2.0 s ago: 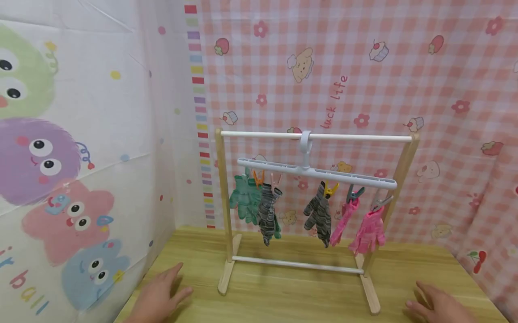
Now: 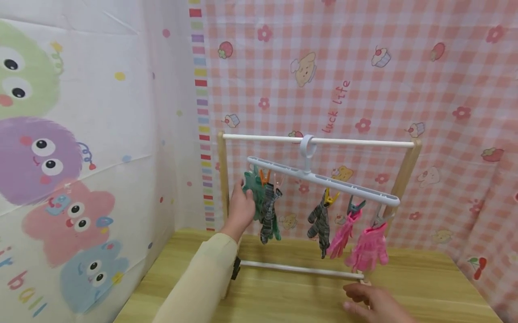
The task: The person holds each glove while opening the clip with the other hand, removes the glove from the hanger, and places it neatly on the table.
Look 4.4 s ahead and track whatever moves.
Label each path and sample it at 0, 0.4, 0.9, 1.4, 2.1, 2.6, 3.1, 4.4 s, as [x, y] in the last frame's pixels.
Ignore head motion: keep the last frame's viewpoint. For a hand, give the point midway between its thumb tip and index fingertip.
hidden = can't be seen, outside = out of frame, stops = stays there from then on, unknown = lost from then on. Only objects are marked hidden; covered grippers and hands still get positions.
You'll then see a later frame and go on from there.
green knit glove: [253, 188] [255, 187] [256, 188] [256, 200] [249, 216] [242, 226] [234, 229] [218, 239]
white clip hanger with colorful pegs: [308, 177] [308, 177] [308, 177] [311, 177] [310, 178] [310, 177] [305, 175] [296, 175]
left hand: [245, 182] [245, 176] [245, 175] [252, 191] [245, 217] [238, 222] [225, 221] [216, 231]
right hand: [338, 290] [339, 292] [340, 294] [338, 295] [329, 292] [291, 277] [257, 230] [234, 199]

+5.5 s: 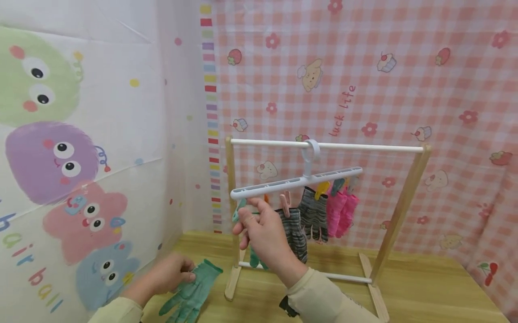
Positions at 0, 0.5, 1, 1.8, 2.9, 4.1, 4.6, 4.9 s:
green knit glove: [194, 292] [171, 288] [179, 280] [181, 280] [171, 276] stops
green knit glove: [255, 257] [255, 257] [255, 257] [255, 257] [259, 233] [249, 242] stops
left hand: [194, 274] [175, 265] [180, 259] [189, 266] [254, 225] [245, 235] stops
right hand: [242, 200] [240, 201] [243, 202] [255, 232] [267, 233] [262, 201] stops

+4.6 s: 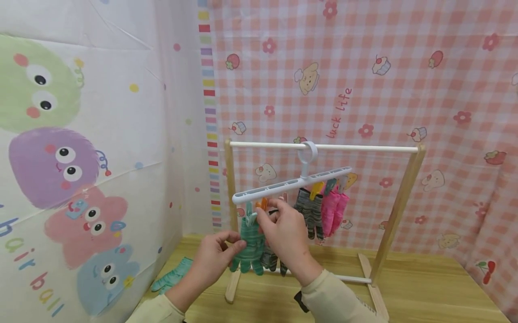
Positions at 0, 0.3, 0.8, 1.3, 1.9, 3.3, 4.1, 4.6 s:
green knit glove: [250, 244] [252, 245] [241, 270] [217, 292] [208, 292] [212, 295] stops
gray striped glove: [273, 257] [273, 257] [273, 257] [273, 257] [273, 257] [273, 257] [282, 222] [279, 224]
left hand: [246, 239] [247, 240] [236, 258] [215, 276] [202, 278] [233, 246] [273, 197] [273, 188]
right hand: [258, 203] [258, 204] [259, 203] [259, 205] [283, 245] [290, 247] [278, 221] [278, 220]

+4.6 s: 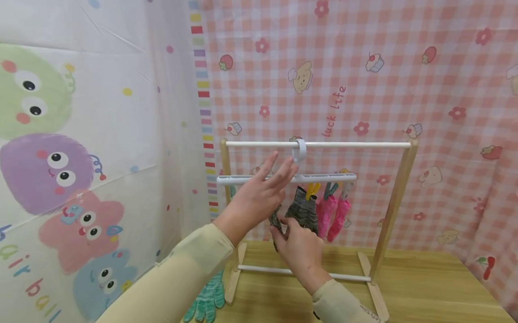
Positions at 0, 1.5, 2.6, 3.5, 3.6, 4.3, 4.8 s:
gray striped glove: [276, 224] [285, 263] [251, 299] [232, 299] [240, 301] stops
white clip hanger with colorful pegs: [296, 179] [288, 177] [283, 178] stops
left hand: [269, 188] [275, 192] [246, 236] [225, 285] [224, 286] [235, 295] [242, 297]
right hand: [275, 220] [287, 260] [262, 288] [265, 286] [269, 287] [313, 273] [301, 226]

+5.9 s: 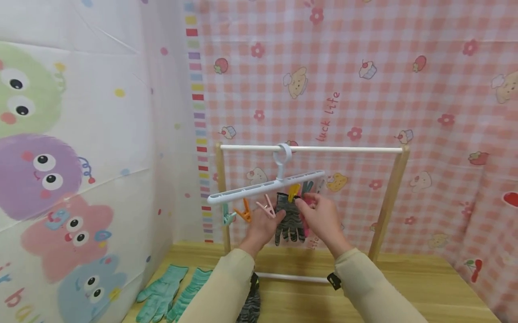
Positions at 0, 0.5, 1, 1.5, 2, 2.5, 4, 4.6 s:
gray striped glove: [289, 219] [290, 228] [286, 232] [281, 244] [286, 286] [285, 308] stops
pink knit glove: [307, 224] [307, 224] [307, 224] [307, 224] [307, 224] [307, 224] [298, 220] [294, 217]
white clip hanger with colorful pegs: [279, 183] [278, 185] [276, 185] [275, 185] [267, 184] stops
left hand: [280, 210] [275, 217] [278, 219] [276, 232] [283, 265] [276, 286] [283, 244] [288, 230]
right hand: [297, 195] [290, 193] [285, 195] [287, 192] [287, 194] [293, 225] [295, 227] [292, 224]

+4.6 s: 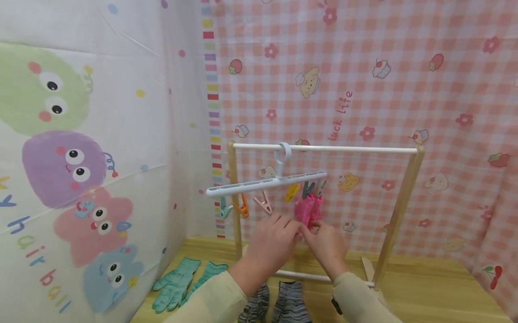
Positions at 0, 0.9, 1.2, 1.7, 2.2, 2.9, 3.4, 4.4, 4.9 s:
pink knit glove: [304, 212] [325, 230] [326, 240] [327, 241] [328, 243] [339, 298] [338, 309] [354, 314] [354, 314]
left hand: [298, 228] [315, 198] [325, 201] [329, 196] [326, 195] [335, 196] [332, 195] [292, 299] [270, 310]
right hand: [303, 222] [321, 240] [324, 246] [324, 248] [326, 251] [336, 298] [348, 306] [338, 274] [317, 218]

